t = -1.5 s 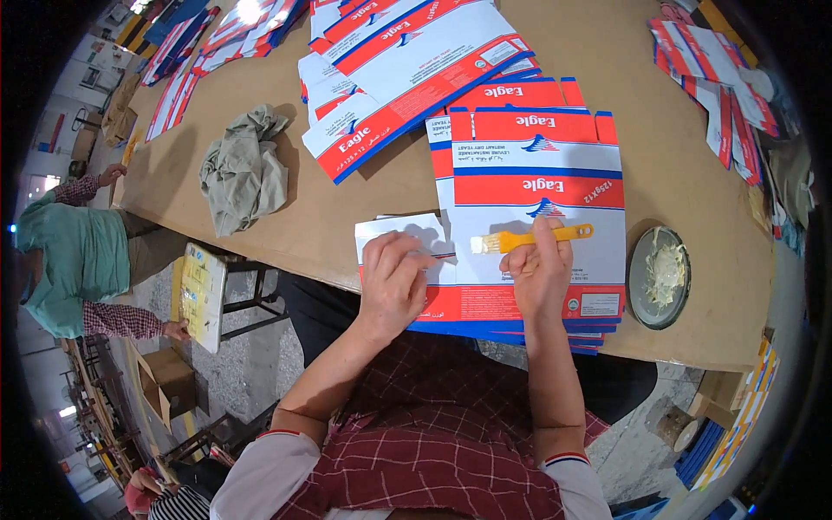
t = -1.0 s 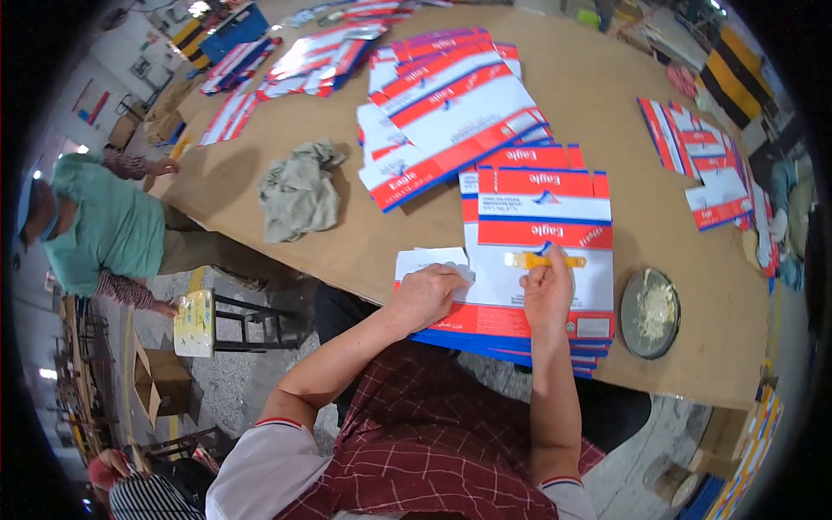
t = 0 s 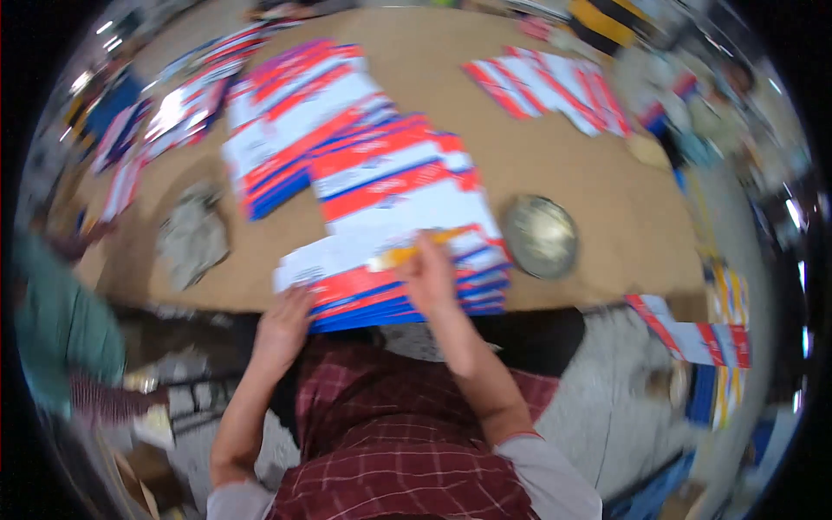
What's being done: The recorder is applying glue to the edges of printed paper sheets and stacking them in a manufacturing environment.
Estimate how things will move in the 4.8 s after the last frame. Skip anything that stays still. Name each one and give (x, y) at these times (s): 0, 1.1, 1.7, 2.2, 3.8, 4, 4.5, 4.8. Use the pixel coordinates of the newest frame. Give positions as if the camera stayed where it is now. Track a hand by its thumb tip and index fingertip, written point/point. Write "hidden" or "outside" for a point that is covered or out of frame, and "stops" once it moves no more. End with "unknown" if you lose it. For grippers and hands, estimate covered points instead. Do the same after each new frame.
yellow glue brush: (419, 248) (440, 243) (414, 239) (393, 261) (383, 255) (389, 240) (384, 244) (380, 247)
printed Eagle carton sheet: (397, 224) (414, 219) (382, 218) stops
left hand: (310, 320)/(309, 295) (331, 264)/(325, 248) (325, 283)/(324, 257) (324, 297)/(325, 293) stops
right hand: (423, 232)/(421, 247) (448, 233)/(447, 237) (424, 227)/(414, 225) (379, 255)/(386, 262) (371, 251)/(382, 259) (379, 230)/(387, 248) (374, 234)/(382, 254) (370, 239)/(378, 256)

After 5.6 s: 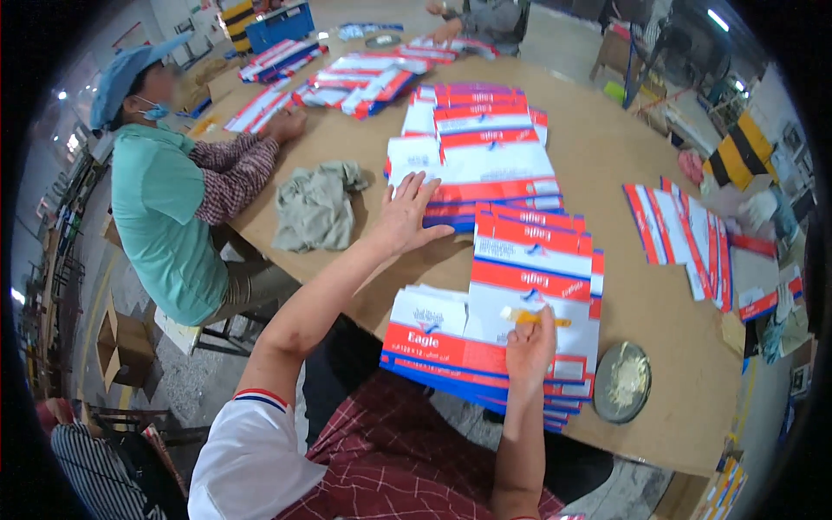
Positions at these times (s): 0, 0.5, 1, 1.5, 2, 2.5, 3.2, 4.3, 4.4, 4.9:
yellow glue brush: (537, 318) (544, 326) (541, 402) (519, 342) (516, 359) (514, 375) (511, 368) (507, 370) (512, 366) (493, 371)
printed Eagle carton sheet: (484, 156) (478, 162) (533, 313) (529, 328) stops
left hand: (447, 230)/(437, 192) (407, 192)/(408, 186) (409, 362)/(428, 338) (443, 330)/(453, 308) (427, 340)/(426, 341) (431, 344)/(421, 344) stops
right hand: (549, 309)/(541, 311) (557, 315)/(546, 325) (583, 380)/(571, 388) (535, 333)/(526, 336) (513, 350)/(514, 357) (513, 363)/(504, 374) (516, 357)/(500, 370) (498, 361)/(495, 371) (501, 357)/(497, 368) (475, 364)/(479, 371)

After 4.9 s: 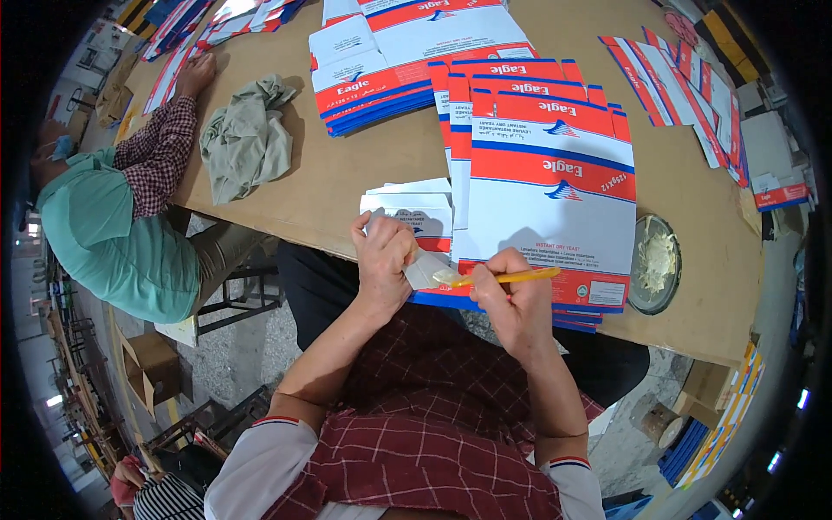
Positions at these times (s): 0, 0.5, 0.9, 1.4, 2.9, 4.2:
yellow glue brush: (501, 278) (501, 277) (559, 258) (567, 233) (581, 297) (499, 239)
printed Eagle carton sheet: (435, 34) (435, 34) (435, 34) (435, 34) (546, 196) (521, 196)
left hand: (418, 248)/(401, 257) (416, 247)/(410, 252) (428, 247)/(428, 237) (436, 186)/(439, 162) (388, 277)/(407, 247) (407, 241)/(413, 239)
right hand: (476, 274)/(483, 279) (474, 268)/(484, 276) (566, 248)/(559, 261) (580, 223)/(570, 221) (606, 279)/(593, 279) (491, 230)/(490, 237)

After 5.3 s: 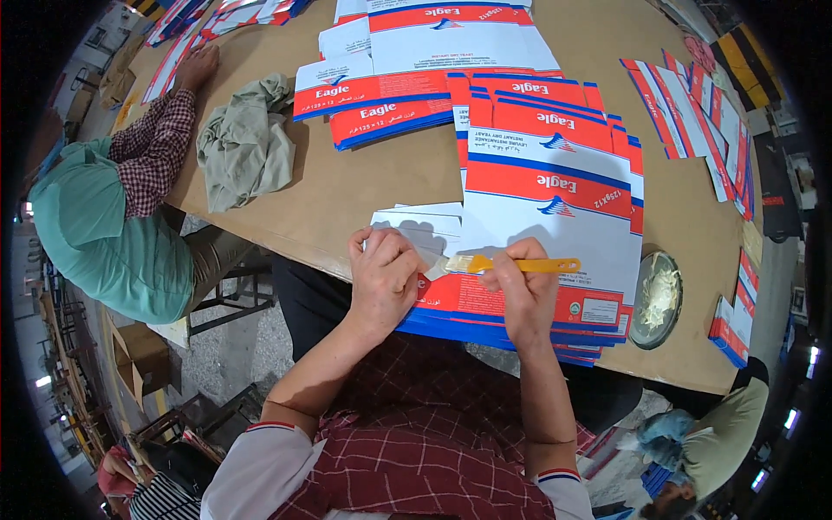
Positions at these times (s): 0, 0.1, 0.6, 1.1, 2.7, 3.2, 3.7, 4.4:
yellow glue brush: (514, 265) (510, 266) (506, 261) (524, 263) (567, 309) (508, 229) (575, 253) (532, 286)
printed Eagle carton sheet: (437, 44) (437, 44) (437, 44) (437, 44) (546, 278) (533, 223) (569, 252) (554, 241)
left hand: (412, 267)/(420, 268) (407, 266)/(419, 266) (412, 263)/(419, 266) (412, 265)/(419, 264) (386, 315)/(400, 281) (393, 240)/(407, 213) (440, 266)/(455, 264) (420, 272)/(427, 274)
right hand: (499, 256)/(499, 266) (502, 258)/(502, 268) (494, 253)/(496, 263) (511, 256)/(511, 264) (583, 307)/(578, 312) (523, 222)/(515, 228) (569, 247)/(563, 240) (529, 273)/(527, 284)

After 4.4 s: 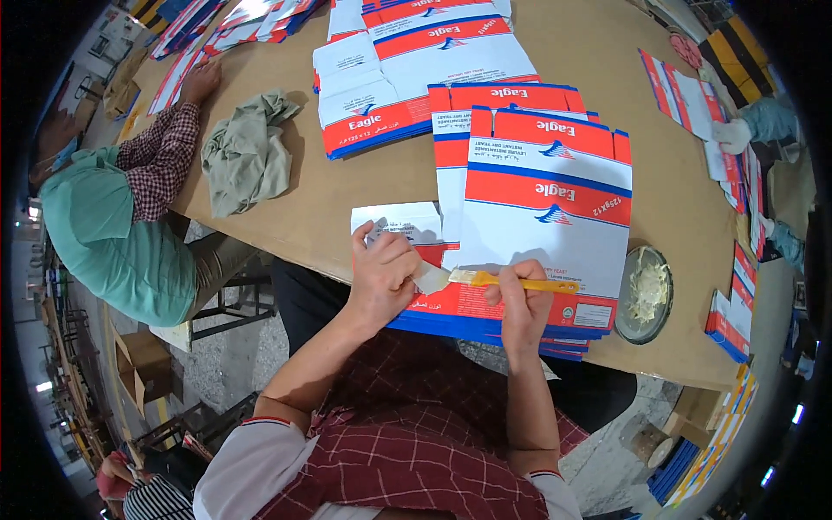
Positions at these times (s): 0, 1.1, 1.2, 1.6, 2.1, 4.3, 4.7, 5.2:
yellow glue brush: (514, 281) (504, 290) (500, 287) (510, 268) (512, 269) (511, 255) (506, 257) (543, 241)
left hand: (407, 272)/(412, 273) (405, 272)/(410, 274) (404, 272)/(411, 274) (407, 271)/(410, 274) (404, 272)/(405, 277) (400, 269)/(404, 278) (399, 268)/(403, 278) (441, 276)/(443, 259)
right hand: (509, 269)/(508, 279) (488, 280)/(494, 290) (487, 277)/(492, 290) (498, 254)/(493, 276) (505, 254)/(502, 272) (503, 242)/(497, 264) (504, 243)/(500, 263) (562, 230)/(546, 229)

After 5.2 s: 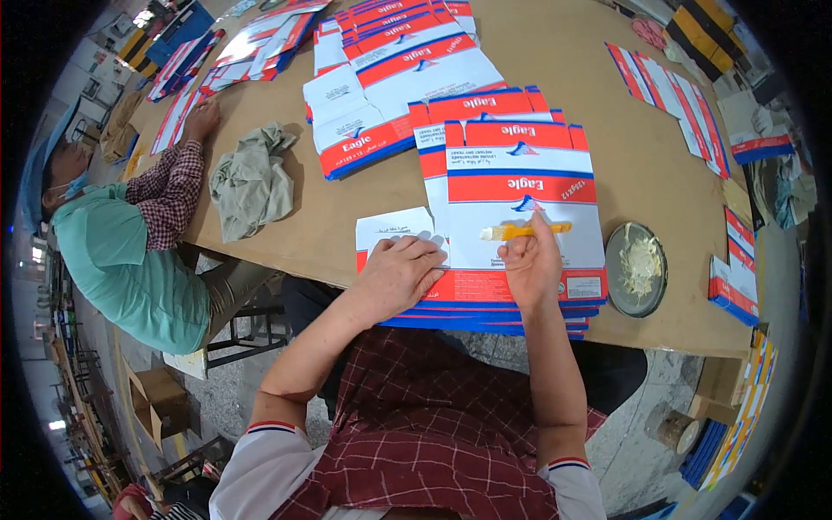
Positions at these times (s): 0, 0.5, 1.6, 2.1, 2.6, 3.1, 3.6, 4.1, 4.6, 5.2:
yellow glue brush: (525, 230) (556, 265) (525, 245) (524, 245) (528, 252) (508, 288) (502, 306) (517, 301) (509, 308) (518, 295)
printed Eagle carton sheet: (416, 84) (415, 87) (528, 240) (529, 228) stops
left hand: (436, 274)/(437, 259) (370, 176)/(366, 140) (422, 298)/(421, 265) (417, 262)/(434, 229) (415, 271)/(431, 256) (417, 274)/(423, 281) stops
right hand: (541, 217)/(526, 219) (566, 255)/(552, 255) (538, 235)/(527, 240) (539, 235)/(527, 242) (541, 240)/(533, 246) (498, 282)/(501, 285) (486, 298)/(495, 301) (504, 301)/(506, 297) (494, 305)/(496, 302) (509, 288)/(503, 286)

